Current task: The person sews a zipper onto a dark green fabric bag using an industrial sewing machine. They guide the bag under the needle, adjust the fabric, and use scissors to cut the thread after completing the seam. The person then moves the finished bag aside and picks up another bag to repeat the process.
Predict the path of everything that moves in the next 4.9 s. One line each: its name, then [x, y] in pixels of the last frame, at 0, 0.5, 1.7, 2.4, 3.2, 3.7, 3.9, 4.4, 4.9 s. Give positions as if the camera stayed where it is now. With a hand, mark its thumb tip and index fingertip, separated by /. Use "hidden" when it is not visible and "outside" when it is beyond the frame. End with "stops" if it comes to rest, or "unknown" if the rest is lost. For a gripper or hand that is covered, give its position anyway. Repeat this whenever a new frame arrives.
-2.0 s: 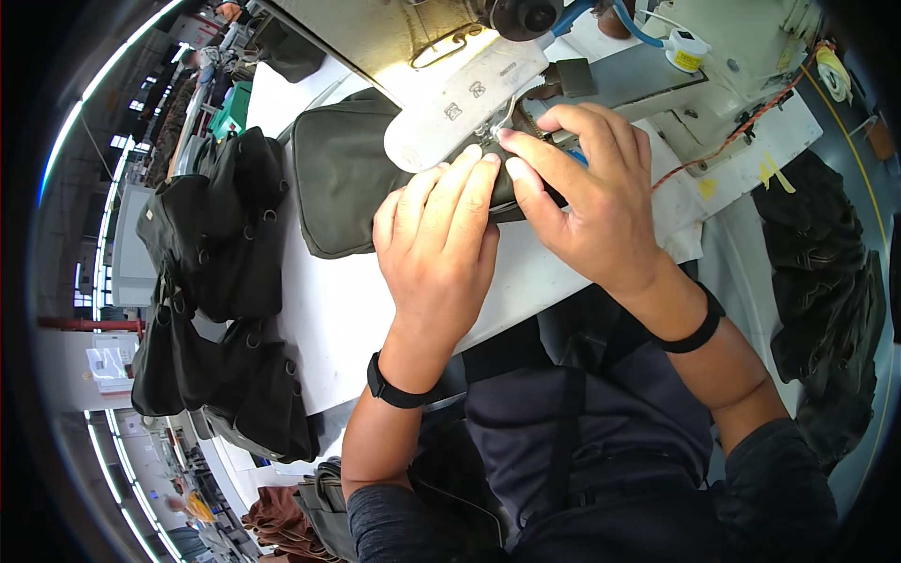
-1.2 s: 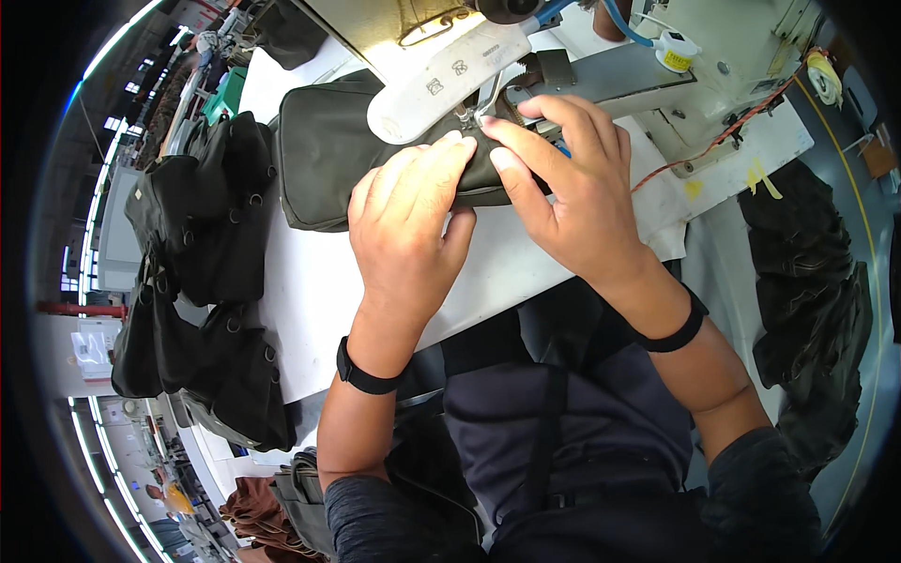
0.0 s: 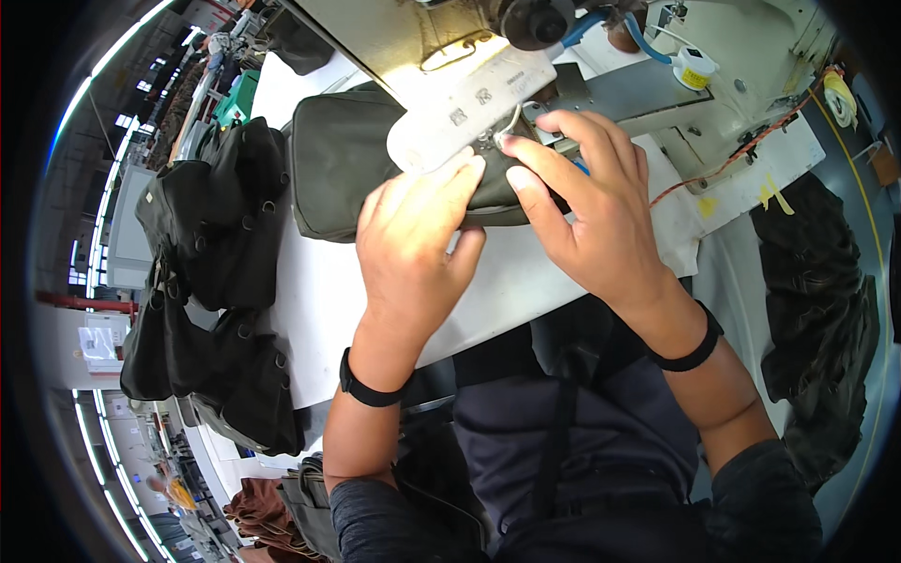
dark green fabric bag: [366, 162] [362, 160] [401, 176] [484, 161] [484, 163] [486, 165] [481, 166] [485, 173] [490, 163]
left hand: [457, 222]/[478, 166] [453, 223]/[475, 168] [526, 244]/[483, 164] [463, 204]/[466, 147] [459, 198]/[479, 161] [452, 194]/[477, 163] [450, 192]/[475, 163] [449, 195]/[475, 163] [448, 194]/[481, 167]
right hand: [523, 183]/[516, 148] [522, 182]/[516, 148] [543, 160]/[524, 129] [542, 175]/[531, 145] [519, 159]/[536, 155] [518, 136]/[537, 136] [502, 114]/[522, 115] [512, 115]/[533, 125] [516, 119]/[535, 124]

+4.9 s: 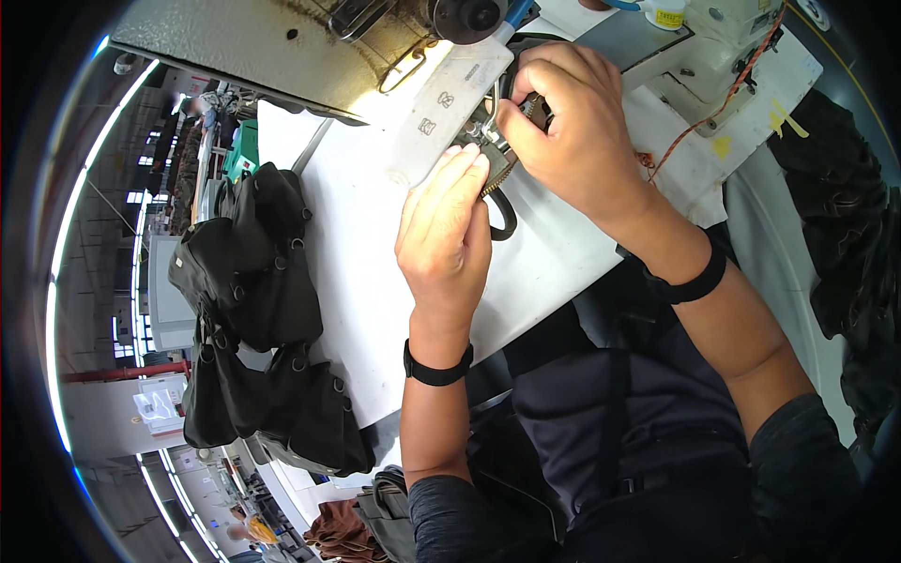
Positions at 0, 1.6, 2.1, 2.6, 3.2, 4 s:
dark green fabric bag: [493, 155] [367, 108] [353, 101] [336, 115] [364, 92] [324, 273]
left hand: [461, 194]/[484, 161] [462, 185]/[471, 149] [474, 221]/[429, 146] [430, 158]/[441, 114] [410, 144]/[430, 109] [388, 285]/[387, 231]
right hand: [506, 105]/[525, 106] [709, 17]/outside unknown

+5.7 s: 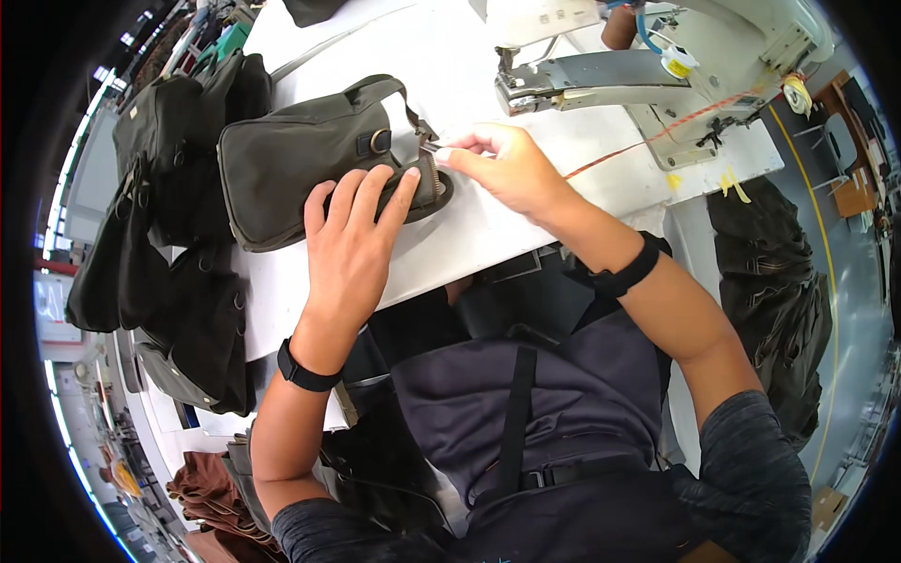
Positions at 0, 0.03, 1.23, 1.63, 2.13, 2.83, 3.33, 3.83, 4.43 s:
dark green fabric bag: [321, 158] [326, 153] [385, 136] [330, 150] [347, 145] [351, 182] [309, 111] outside outside
blue thread snips: [439, 149] [443, 147] [582, 153] stops
left hand: [375, 220]/[411, 173] [375, 219]/[411, 172] [227, 245]/[237, 174] [267, 272]/[258, 195] [281, 256]/[285, 202] [257, 256]/[231, 235] [268, 161]/[256, 183] outside [184, 157]/[151, 128]
right hand: [446, 158]/[447, 159] [448, 157]/[449, 158] [569, 156]/[576, 142] [574, 157]/[580, 143] [572, 157]/[579, 144] [570, 157]/[577, 144] [572, 160]/[578, 146] [574, 164]/[583, 152] [576, 155]/[581, 143]

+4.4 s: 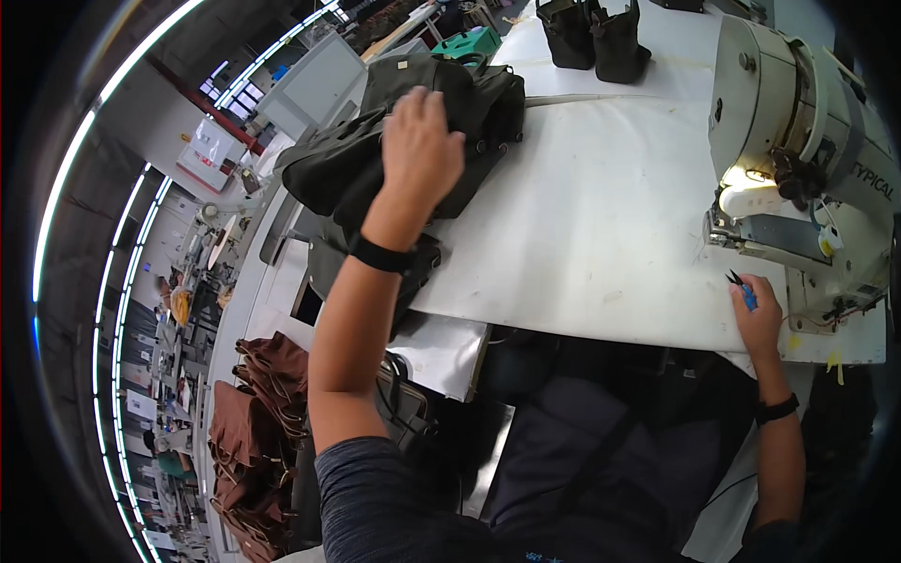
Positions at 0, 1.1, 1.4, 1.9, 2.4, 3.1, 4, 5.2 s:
dark green fabric bag: [422, 87] [468, 156] [556, 263] [536, 265] [568, 180] [578, 242] [584, 238] [588, 267]
left hand: [456, 135]/[436, 95] [349, 155]/[359, 137] [550, 209]/[543, 182] [591, 200]/[562, 203] [486, 193]/[489, 204] [563, 329]/[578, 342] [597, 302]/[609, 320] [609, 306]/[607, 273]
right hand: [735, 288]/[743, 279] [727, 284]/[737, 275] [733, 285]/[742, 278] [726, 282]/[734, 273] [727, 282]/[735, 274] [733, 282]/[742, 272] [665, 342]/[656, 331] [634, 339]/[636, 369]

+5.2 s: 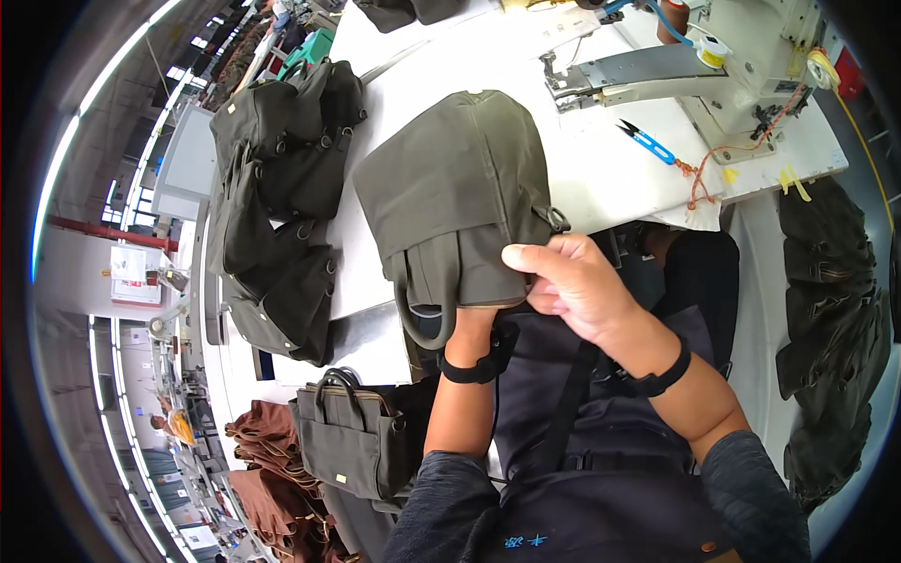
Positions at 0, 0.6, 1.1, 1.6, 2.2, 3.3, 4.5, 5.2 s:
dark green fabric bag: [453, 201] [445, 261] [450, 262] [449, 267] [469, 289] [448, 212] [409, 225] [418, 95]
left hand: [499, 228]/[482, 197] [471, 242]/[451, 213] [454, 250]/[437, 221] [452, 241]/[437, 210] [488, 255]/[473, 219] [482, 224]/[454, 186] [422, 217]/[469, 197] [427, 40]/[455, 42]
right hand: [511, 250]/[531, 280] [501, 331]/[536, 357] [524, 321]/[555, 348] [545, 332]/[589, 343] [525, 267]/[545, 192] [601, 226]/[600, 198] [531, 224]/[516, 229] [593, 69]/[588, 62]

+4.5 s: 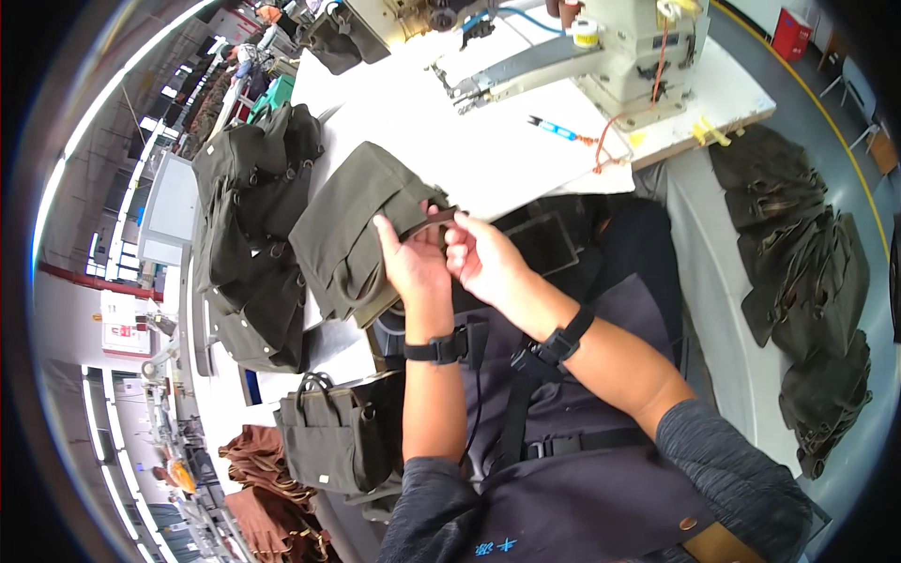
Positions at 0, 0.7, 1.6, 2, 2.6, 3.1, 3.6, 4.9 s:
dark green fabric bag: [363, 232] [362, 116] [380, 108] [389, 102] [387, 115] [388, 111] [386, 120] [398, 137]
left hand: [369, 219]/[408, 201] [362, 78]/[387, 76] [408, 44]/[436, 27] [392, 56]/[404, 42] [379, 89]/[402, 73] [388, 112]/[421, 87] [407, 113]/[431, 94] [429, 98]/[442, 85]
right hand: [459, 214]/[447, 220] [488, 76]/[485, 72] [468, 71]/[453, 66] [464, 81]/[462, 80] [459, 79]/[467, 71] [465, 93]/[472, 87] [470, 87]/[485, 84] [454, 93]/[471, 91]

